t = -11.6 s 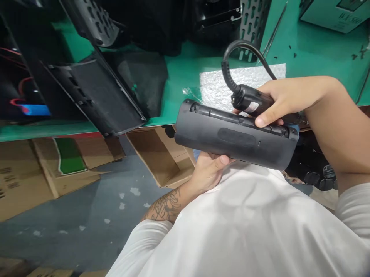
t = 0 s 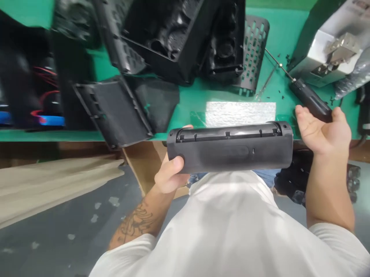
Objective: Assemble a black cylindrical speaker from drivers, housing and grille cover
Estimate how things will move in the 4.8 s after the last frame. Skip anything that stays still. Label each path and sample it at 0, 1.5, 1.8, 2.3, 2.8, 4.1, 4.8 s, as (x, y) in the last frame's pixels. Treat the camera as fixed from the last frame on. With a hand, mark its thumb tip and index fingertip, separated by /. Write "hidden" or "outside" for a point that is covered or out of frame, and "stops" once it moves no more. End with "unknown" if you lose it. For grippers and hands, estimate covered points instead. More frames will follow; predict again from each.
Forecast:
black cylindrical speaker: (230, 148) (260, 170) (266, 165) (252, 125) (244, 121) stops
curved black grille cover with mesh lining: (114, 112) (114, 112) (114, 112) (114, 112) (114, 112) (256, 159) (256, 162)
left hand: (185, 154)/(199, 126) (228, 174)/(228, 151) (224, 197)/(221, 137) (215, 143)/(217, 104) (111, 116)/(96, 107) (243, 176)/(240, 154) (240, 164)/(235, 166)

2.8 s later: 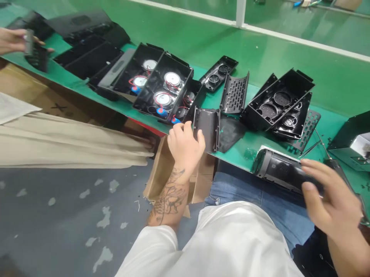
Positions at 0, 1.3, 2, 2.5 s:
curved black grille cover with mesh lining: (207, 129) (289, 210) stops
left hand: (200, 134)/(193, 125) (278, 221)/(274, 198) (276, 207)/(269, 207) (276, 204)/(267, 208)
right hand: (302, 182)/(298, 171) (284, 218)/(286, 207) (290, 218)/(287, 212) (290, 219)/(286, 209)

